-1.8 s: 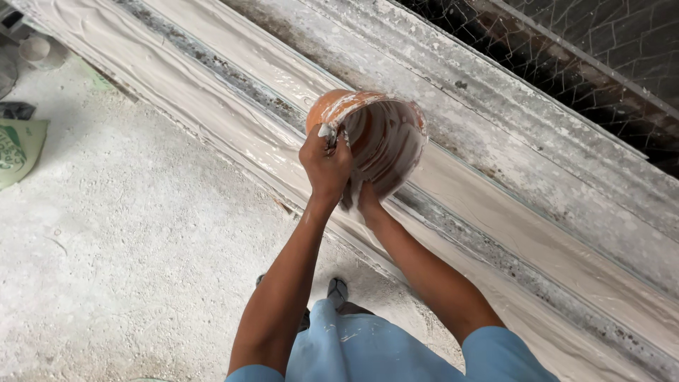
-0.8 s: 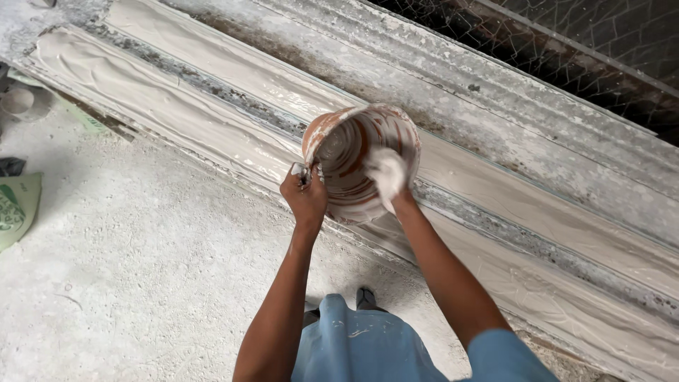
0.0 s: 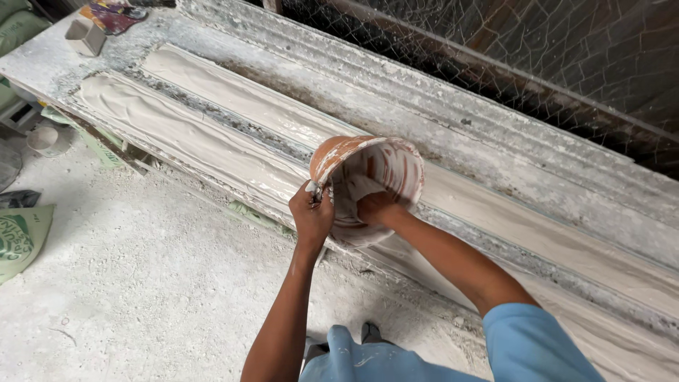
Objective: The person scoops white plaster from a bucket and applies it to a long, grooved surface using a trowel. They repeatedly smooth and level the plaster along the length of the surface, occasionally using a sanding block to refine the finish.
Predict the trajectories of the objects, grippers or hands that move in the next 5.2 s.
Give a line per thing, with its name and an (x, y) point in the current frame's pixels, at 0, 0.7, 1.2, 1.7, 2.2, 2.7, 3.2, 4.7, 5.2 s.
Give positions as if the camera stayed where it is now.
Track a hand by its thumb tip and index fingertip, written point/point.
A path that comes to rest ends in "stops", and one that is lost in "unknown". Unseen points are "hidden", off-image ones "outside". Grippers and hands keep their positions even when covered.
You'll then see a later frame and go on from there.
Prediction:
orange plastic bucket: (367, 187) (363, 189) (372, 188) (374, 199) (438, 224) (353, 196) (178, 209) outside outside
left hand: (325, 186)/(326, 183) (323, 184)/(323, 182) (333, 189)/(332, 186) (347, 199)/(345, 195) (436, 278)/(441, 273) (323, 226)/(322, 227) (167, 265)/(174, 273) outside (13, 69)/(31, 70)
right hand: (356, 199)/(352, 188) (348, 200)/(348, 201) (371, 156)/(369, 161) (377, 186)/(382, 190) (392, 243)/(394, 253) (476, 252)/(477, 263) (352, 168)/(355, 180) (251, 142)/(260, 147) (231, 119)/(244, 131)

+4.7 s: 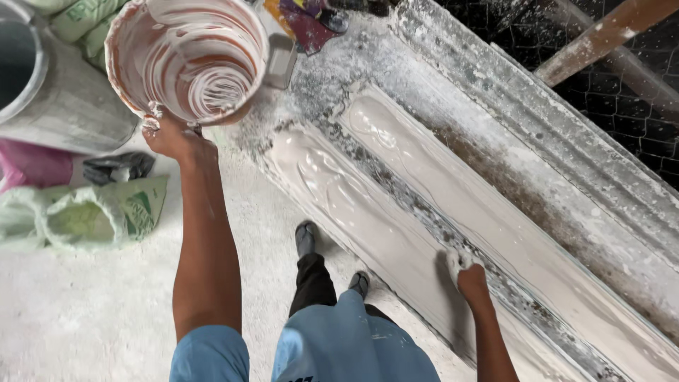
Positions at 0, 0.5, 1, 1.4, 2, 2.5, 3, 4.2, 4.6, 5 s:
orange plastic bucket: (188, 59) (179, 32) (200, 41) stops
gray metal scraper blade: hidden hidden hidden hidden hidden hidden (314, 47) (394, 186) (379, 185) (327, 131)
maroon plastic sheet: (309, 30) (309, 30) (309, 30) (309, 30) (308, 39) (309, 42) (319, 20) (323, 40) stops
left hand: (159, 107)/(154, 108) (167, 106)/(184, 101) (211, 160)/(210, 167) (322, 76)/(319, 65) (317, 87)/(320, 60) (320, 83)/(321, 64) (335, 59)/(342, 44) (356, 194)/(354, 184) (365, 216)/(366, 209) (336, 163)/(331, 151)
right hand: (454, 260)/(458, 261) (457, 248)/(461, 257) (468, 262)/(464, 270) (467, 271)/(467, 279) (464, 285)/(457, 296) (462, 267)/(455, 279) (461, 264)/(452, 279) (428, 182)/(429, 179) (431, 179)/(430, 169) (384, 162)/(391, 144)

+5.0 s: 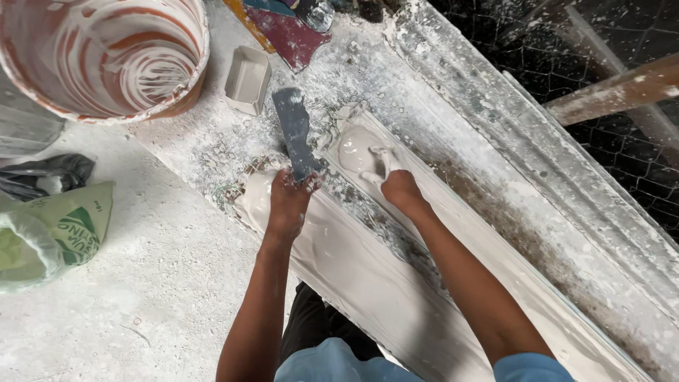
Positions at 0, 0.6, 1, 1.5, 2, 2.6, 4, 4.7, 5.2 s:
gray metal scraper blade: (296, 133) (330, 120) (343, 130) (356, 134) (359, 136) (361, 139) (390, 159) (429, 201) (500, 264)
left hand: (312, 181)/(305, 167) (323, 158)/(319, 161) (328, 163)/(325, 165) (333, 166)/(332, 152) (338, 168)/(334, 157) (340, 169)/(339, 160) (371, 196)/(371, 186) (412, 237)/(417, 222) (522, 328)/(521, 312)
right hand: (367, 175)/(374, 151) (350, 151)/(350, 142) (358, 144)/(370, 130) (361, 131)/(377, 125) (365, 132)/(376, 97) (357, 146)/(374, 101) (380, 180)/(404, 129) (425, 222)/(454, 171) (515, 288)/(523, 258)

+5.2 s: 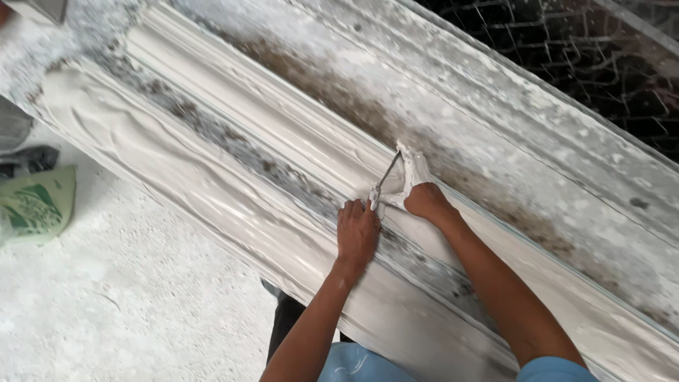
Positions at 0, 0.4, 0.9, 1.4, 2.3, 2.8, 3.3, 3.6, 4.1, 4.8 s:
gray metal scraper blade: (387, 174) (519, 255) outside outside outside outside outside outside outside outside
left hand: (376, 221)/(372, 203) (506, 307)/(503, 285) outside outside outside outside outside outside outside outside
right hand: (402, 196)/(410, 164) (510, 280)/(535, 232) outside outside outside outside outside outside outside outside

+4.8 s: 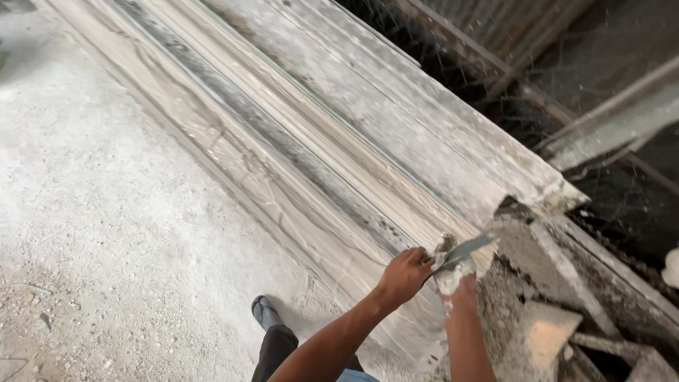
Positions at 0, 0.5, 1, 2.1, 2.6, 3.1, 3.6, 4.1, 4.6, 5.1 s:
gray metal scraper blade: (463, 253) (303, 149) (135, 76) outside outside outside outside outside outside outside
left hand: (430, 270)/(433, 263) (275, 184)/(281, 175) (143, 112)/(143, 112) outside outside outside outside outside outside outside
right hand: (465, 247)/(455, 240) (386, 133)/(390, 138) (314, 93)/(320, 101) outside outside outside outside outside outside outside

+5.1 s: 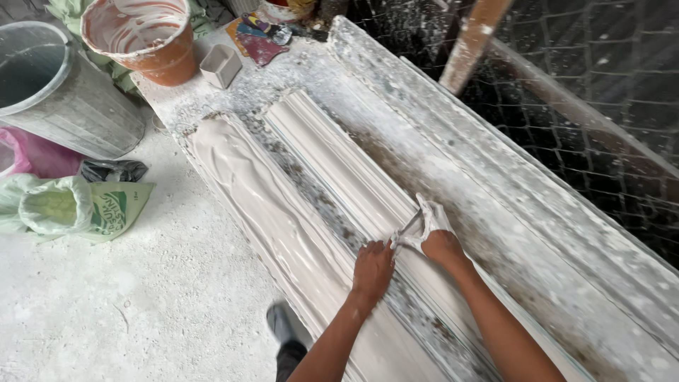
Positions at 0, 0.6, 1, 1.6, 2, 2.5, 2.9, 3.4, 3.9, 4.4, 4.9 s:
gray metal scraper blade: (408, 225) outside outside outside outside outside outside outside outside outside outside
left hand: (392, 259)/(391, 242) outside outside outside outside outside outside outside outside outside outside
right hand: (398, 240)/(419, 193) outside/(542, 343) outside outside outside outside outside outside outside outside outside

